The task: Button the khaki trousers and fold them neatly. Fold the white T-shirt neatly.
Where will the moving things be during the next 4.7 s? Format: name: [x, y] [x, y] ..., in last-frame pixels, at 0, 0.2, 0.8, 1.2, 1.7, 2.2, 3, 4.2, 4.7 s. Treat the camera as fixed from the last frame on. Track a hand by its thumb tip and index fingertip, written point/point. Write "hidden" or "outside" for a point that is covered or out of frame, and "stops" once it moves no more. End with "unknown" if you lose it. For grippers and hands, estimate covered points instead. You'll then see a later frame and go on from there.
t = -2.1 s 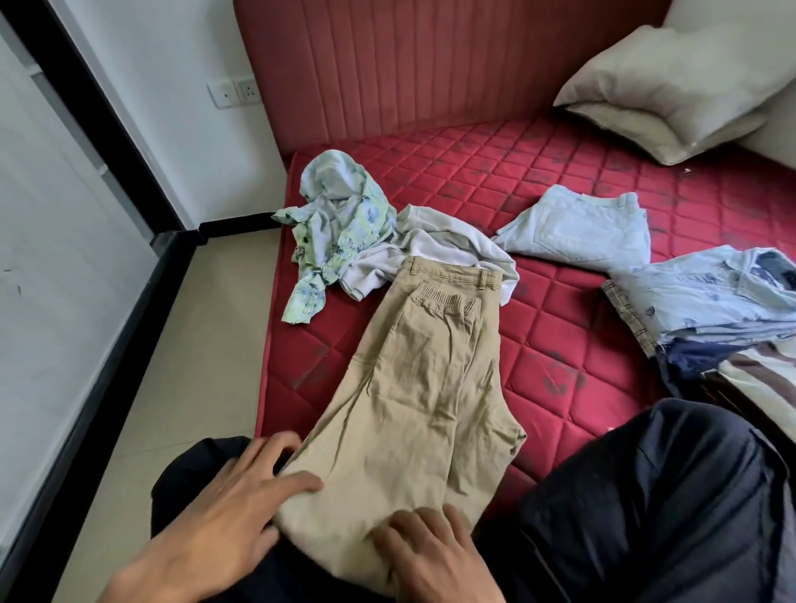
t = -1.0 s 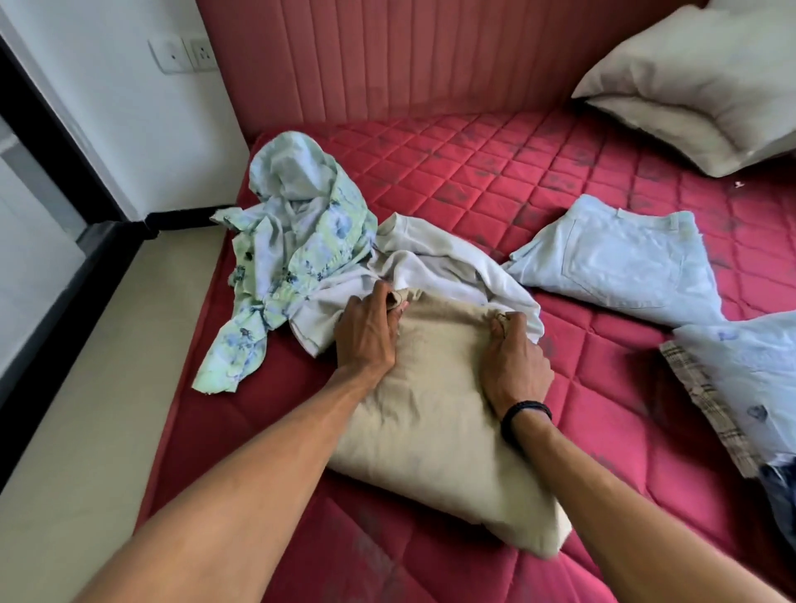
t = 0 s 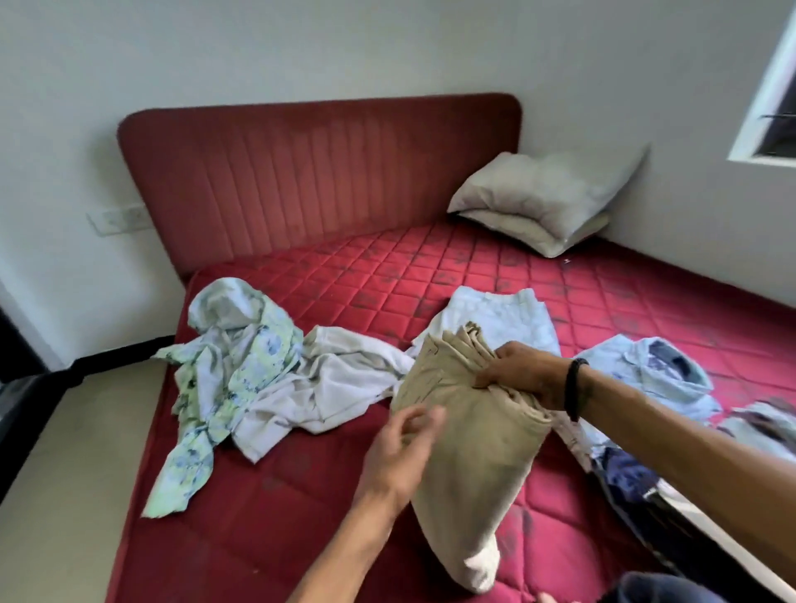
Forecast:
khaki trousers: [470, 448] [497, 373] [484, 329] [486, 319] stops
white T-shirt with R print: [326, 383] [326, 383] [326, 383] [326, 383] [314, 386] [366, 546] [372, 594] outside outside
light green printed shirt: [230, 367] [230, 367] [230, 367] [230, 367] [252, 321] [220, 336] stops
left hand: [448, 404]/[437, 414] [439, 422]/[492, 478] [432, 340]/[421, 348] [336, 355]/[322, 337] [254, 336]/[250, 339] [317, 492]/[318, 478] [331, 499]/[317, 489] unknown
right hand: [481, 391]/[486, 388] [520, 328]/[526, 334] [532, 332]/[541, 334] [458, 323]/[462, 315] [330, 382]/[338, 364] [362, 530]/[389, 501] [364, 301]/[388, 318] outside outside

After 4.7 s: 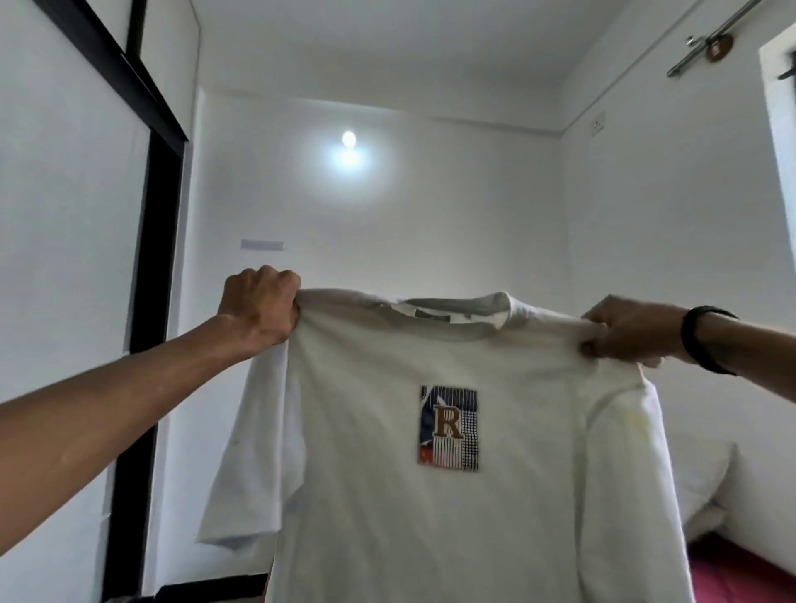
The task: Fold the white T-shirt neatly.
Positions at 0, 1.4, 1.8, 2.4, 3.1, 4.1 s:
white T-shirt with R print: [448, 454] outside outside outside outside outside
left hand: [284, 301]/[281, 298] [379, 500]/[384, 478] outside outside outside outside

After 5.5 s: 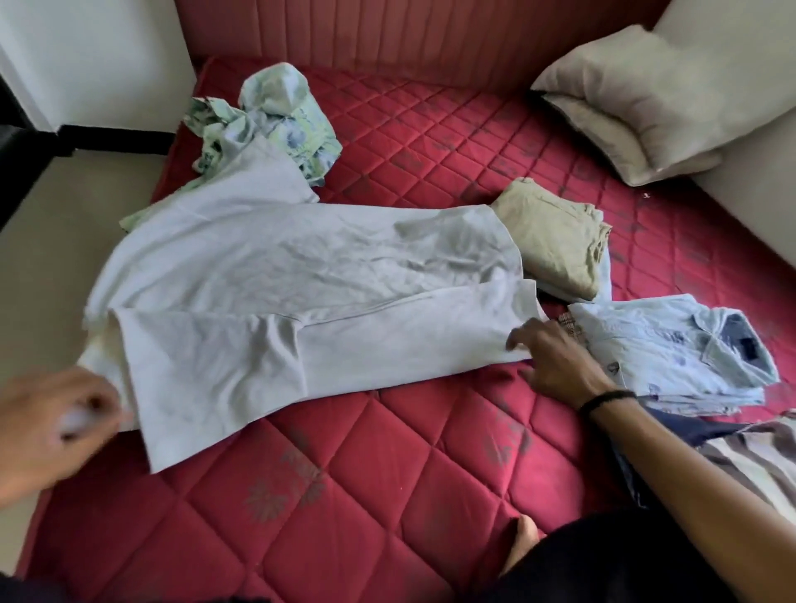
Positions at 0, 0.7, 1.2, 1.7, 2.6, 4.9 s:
white T-shirt with R print: [317, 305] [326, 342] [337, 387] [289, 385] [338, 369] [322, 414]

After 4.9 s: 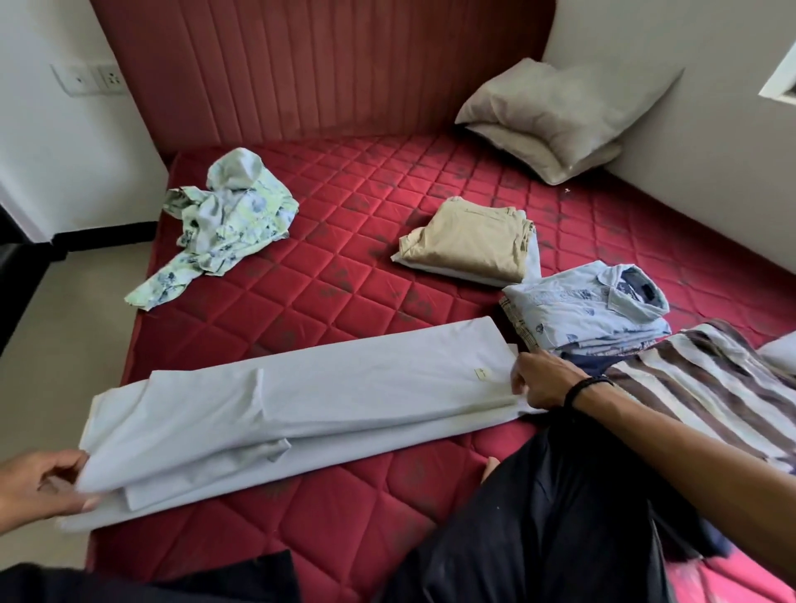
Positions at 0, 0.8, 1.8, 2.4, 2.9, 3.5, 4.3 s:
white T-shirt with R print: [311, 410] [292, 403] [296, 418] [338, 402] [354, 392] [356, 394] [361, 391]
right hand: [539, 389]/[518, 394] [237, 421]/[233, 406] [496, 369]/[508, 359] [508, 352]/[506, 342] [516, 353]/[503, 343] [507, 332]/[503, 330] [497, 327]/[503, 329]

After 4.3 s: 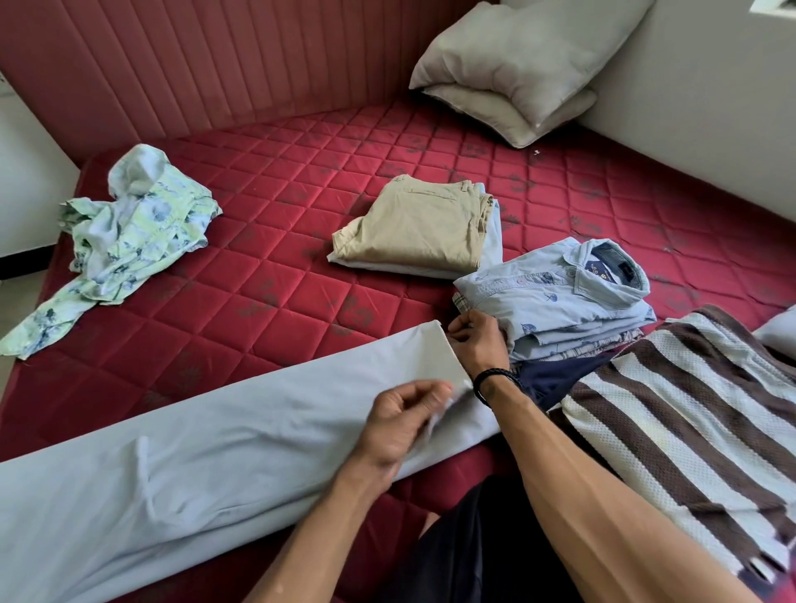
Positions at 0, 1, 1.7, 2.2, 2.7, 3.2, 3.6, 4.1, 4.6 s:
white T-shirt with R print: [249, 454] [133, 503] [123, 503] [121, 510] [120, 503] outside [64, 512] outside [17, 523]
left hand: [447, 392]/[453, 390] [228, 371]/[304, 393] [236, 446]/[231, 429] [219, 461]/[200, 402] [168, 477]/[184, 445] outside outside outside outside
right hand: [442, 334]/[450, 336] [249, 445]/[265, 430] [242, 452]/[239, 400] [235, 454]/[245, 408] [224, 442]/[235, 428] outside outside outside outside

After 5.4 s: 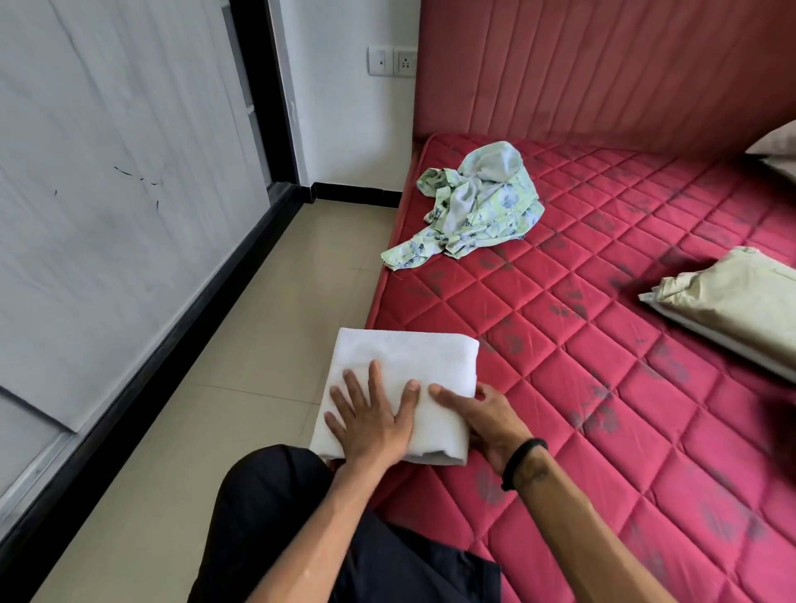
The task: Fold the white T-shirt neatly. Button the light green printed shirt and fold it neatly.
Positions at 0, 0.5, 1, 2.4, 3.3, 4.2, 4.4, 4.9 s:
white T-shirt with R print: [398, 392] [440, 393] [514, 465] outside outside hidden hidden hidden
light green printed shirt: [479, 203] [479, 203] [479, 203] [479, 203] [479, 203] [479, 203] [479, 203] [484, 239]
left hand: [414, 384]/[373, 362] [387, 349]/[446, 358] [497, 462]/[487, 453] outside outside [470, 338]/[447, 314] [451, 297]/[430, 269] [452, 274]/[447, 280]
right hand: [426, 393]/[445, 387] [521, 457]/[471, 415] [581, 470]/[590, 449] outside outside [505, 365]/[509, 363] [453, 275]/[469, 228] [476, 344]/[489, 354]

